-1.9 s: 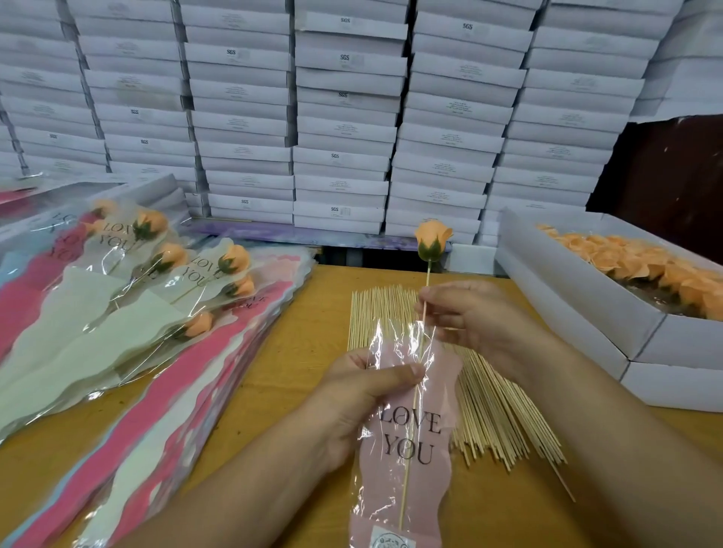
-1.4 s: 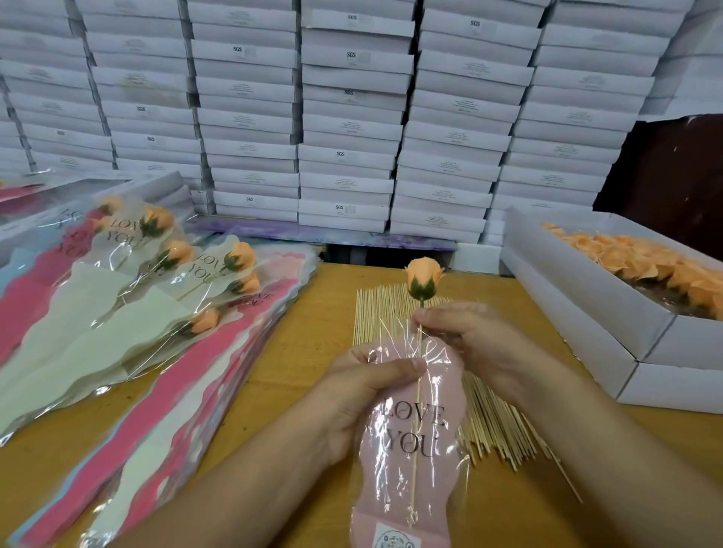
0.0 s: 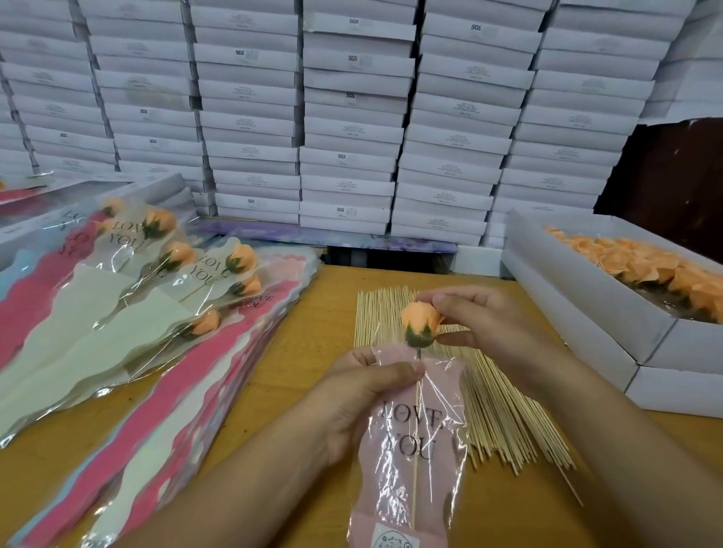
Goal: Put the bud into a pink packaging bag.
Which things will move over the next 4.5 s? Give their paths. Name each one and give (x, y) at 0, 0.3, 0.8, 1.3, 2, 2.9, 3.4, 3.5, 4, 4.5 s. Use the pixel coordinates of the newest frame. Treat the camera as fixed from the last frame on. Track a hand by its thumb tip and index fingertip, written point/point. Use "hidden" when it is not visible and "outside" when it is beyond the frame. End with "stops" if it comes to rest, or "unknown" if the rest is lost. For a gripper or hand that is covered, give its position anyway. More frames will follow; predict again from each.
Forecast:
orange rose on a bamboo stick: (420, 325) (413, 337) (403, 335) (398, 359) (404, 373) (381, 360) (444, 306) (460, 303) (445, 288) (457, 278)
light pink LOVE YOU packaging bag: (409, 452) (409, 450) (395, 449) (390, 451) (391, 452) (389, 467) (415, 419) (422, 415) (417, 404) (428, 395)
left hand: (427, 382)/(426, 369) (422, 375)/(422, 358) (418, 358)/(422, 347) (411, 357)/(411, 342) (409, 362)/(397, 336) (387, 335)/(391, 331) (422, 381)/(425, 377) (429, 402)/(435, 396) (431, 392)/(429, 385) (431, 415)/(435, 404)
right hand: (433, 296)/(414, 299) (420, 320)/(405, 308) (411, 322)/(398, 310) (408, 306)/(393, 308) (410, 328)/(406, 298) (379, 382)/(369, 389) (430, 335)/(425, 329) (443, 325)/(441, 321) (423, 354)/(419, 345) (436, 338)/(430, 334)

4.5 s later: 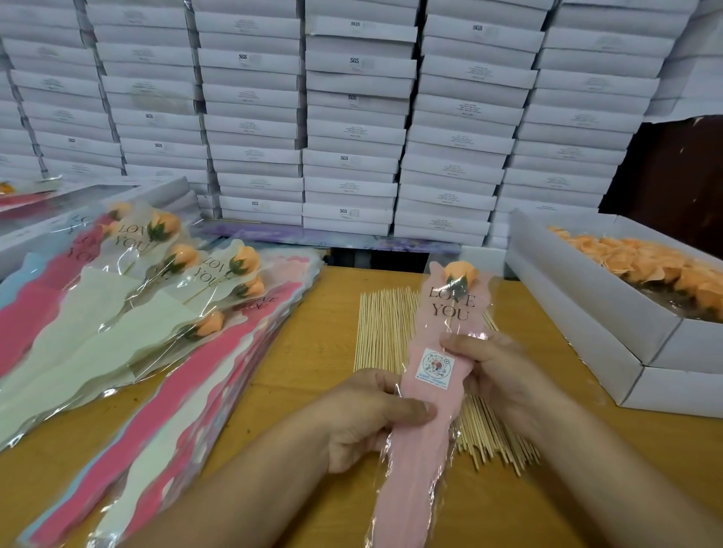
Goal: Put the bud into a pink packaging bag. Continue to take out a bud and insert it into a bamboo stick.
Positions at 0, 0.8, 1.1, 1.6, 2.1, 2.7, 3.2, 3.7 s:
orange rose on a bamboo stick: (459, 279) (189, 206) (196, 220) (204, 227) stops
light pink LOVE YOU packaging bag: (429, 395) (115, 296) (120, 322) (149, 268) (120, 325) stops
left hand: (432, 416)/(437, 405) (134, 295)/(126, 290) (141, 311)/(117, 295) (165, 304)/(165, 294) (174, 301)/(168, 298) (360, 347)/(350, 330) (369, 363)/(363, 353) unknown
right hand: (438, 339)/(432, 335) (458, 330)/(437, 336) (456, 333)/(437, 338) (453, 338)/(437, 341) (454, 338)/(437, 341) (450, 344)/(433, 345) (474, 324)/(465, 313) unknown

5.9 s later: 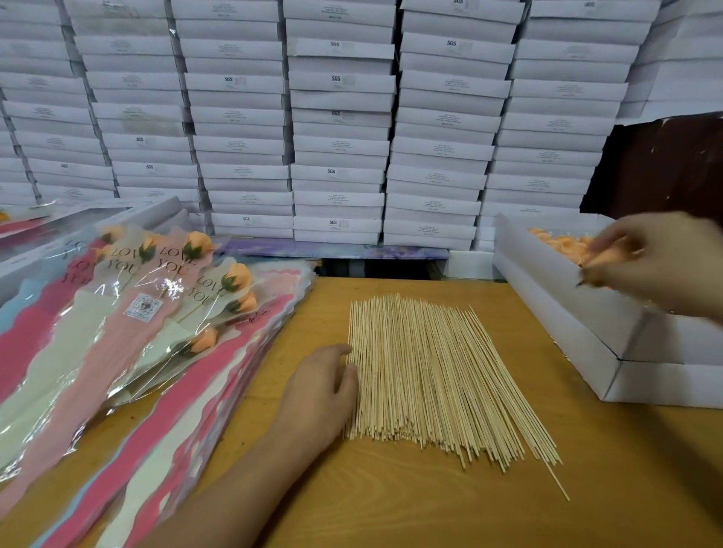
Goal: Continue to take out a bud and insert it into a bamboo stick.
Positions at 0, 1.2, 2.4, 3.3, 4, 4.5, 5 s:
orange rose bud: hidden (344, 343) (328, 335) (298, 323) (282, 322) stops
bamboo stick: hidden hidden (437, 358) (434, 343) (408, 371) (407, 369) (403, 360)

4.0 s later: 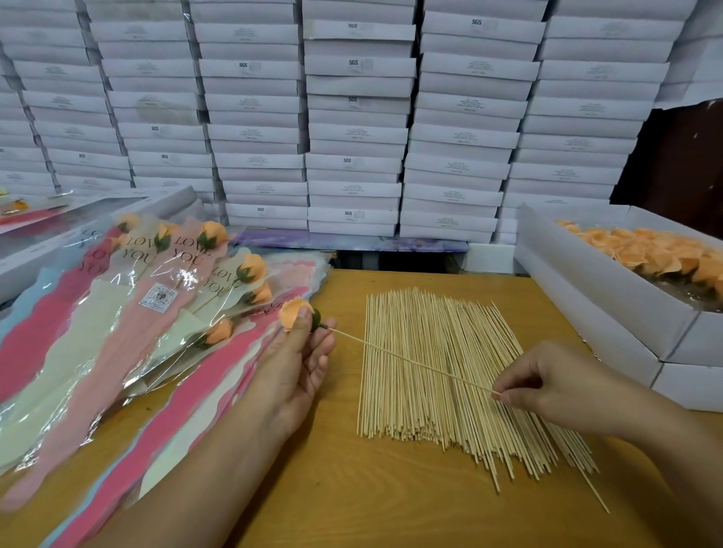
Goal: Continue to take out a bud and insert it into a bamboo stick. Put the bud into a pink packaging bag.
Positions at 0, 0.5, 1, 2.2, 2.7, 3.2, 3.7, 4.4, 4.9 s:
orange rose bud: (298, 315) (298, 314) (293, 316) (295, 318) (322, 276) (357, 227) (367, 229) (397, 222) (415, 240)
bamboo stick: (429, 368) (428, 366) (424, 357) (424, 358) (433, 347) (450, 324) (458, 326) (470, 338) (472, 350)
hot pink LOVE YOU packaging bag: (179, 404) (179, 404) (179, 404) (179, 404) (179, 404) (258, 327) (261, 328) (371, 369) (454, 372)
left hand: (314, 310)/(328, 318) (317, 310)/(328, 318) (312, 313)/(323, 318) (313, 315)/(327, 320) (316, 292)/(321, 304) (238, 345)/(228, 354) (222, 340)/(231, 348) (356, 360)/(357, 364) (438, 413)/(435, 413)
right hand: (492, 395)/(482, 398) (482, 391)/(477, 394) (477, 372)/(475, 380) (475, 362)/(468, 374) (474, 376)/(469, 391) (482, 358)/(471, 369) (484, 354)/(475, 364) (475, 357)/(455, 363) (467, 363)/(458, 373)

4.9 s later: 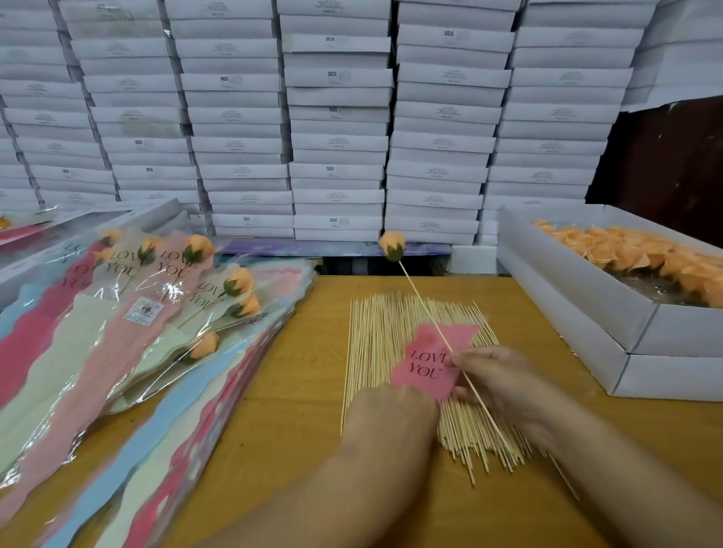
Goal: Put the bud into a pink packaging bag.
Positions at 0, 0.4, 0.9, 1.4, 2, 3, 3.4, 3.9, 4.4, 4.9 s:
orange rose bud: (392, 245) (385, 240) (346, 240) (371, 215) (367, 211) (434, 122) (420, 146) (406, 166) (452, 109) (457, 111)
bamboo stick: (450, 349) (451, 344) (428, 349) (429, 336) (425, 331) (435, 232) (422, 253) (410, 274) (442, 227) (447, 225)
hot pink LOVE YOU packaging bag: (427, 371) (409, 441) (403, 442) (394, 436) (394, 438) (385, 454) stops
left hand: (416, 412)/(414, 412) (414, 353)/(411, 373) (395, 347)/(407, 361) (393, 373)/(395, 366) (399, 380)/(392, 370) (411, 400)/(407, 383) (409, 392)/(404, 379) (408, 384)/(402, 372) (410, 393)/(403, 382) (411, 393)/(406, 382)
right hand: (446, 362)/(437, 372) (445, 360)/(439, 368) (430, 368)/(422, 375) (434, 359)/(422, 367) (434, 359)/(418, 366) (429, 245)/(425, 247) (415, 279)/(411, 279) (399, 305)/(398, 306) (429, 249)/(428, 251) (436, 246)/(434, 249)

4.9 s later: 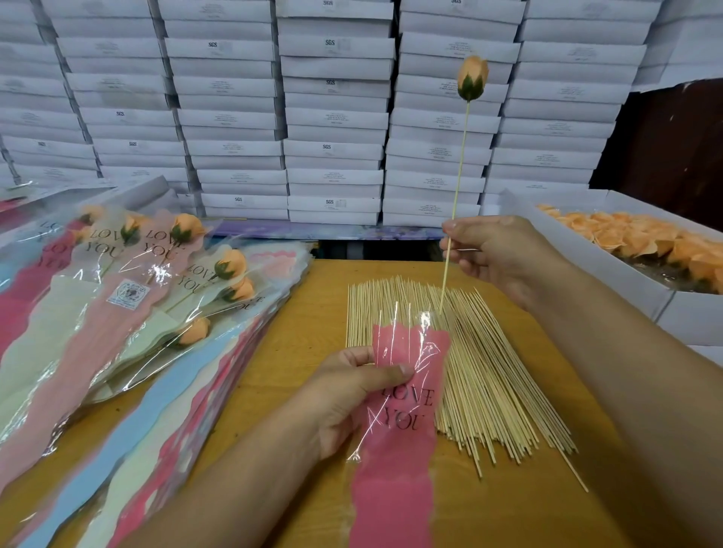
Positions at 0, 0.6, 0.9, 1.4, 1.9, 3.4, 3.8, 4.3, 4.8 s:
orange rose bud: (472, 78) (413, 120) (414, 140) (439, 138) (416, 160) (416, 221) (410, 245) (395, 261) (399, 267)
bamboo stick: (455, 206) (414, 250) (409, 264) (426, 266) (408, 307) (412, 347) (408, 379) (411, 388) (410, 392)
left hand: (416, 382)/(408, 370) (410, 365)/(409, 358) (411, 362)/(406, 350) (420, 380)/(405, 377) (415, 368)/(407, 355) (418, 374)/(414, 365) stops
right hand: (443, 228)/(440, 231) (402, 281)/(401, 281) (398, 290)/(395, 289) (422, 237)/(419, 238) (401, 272)/(399, 277) (408, 265)/(409, 269) (400, 276)/(403, 281) (389, 292)/(387, 297) (395, 287)/(394, 292)

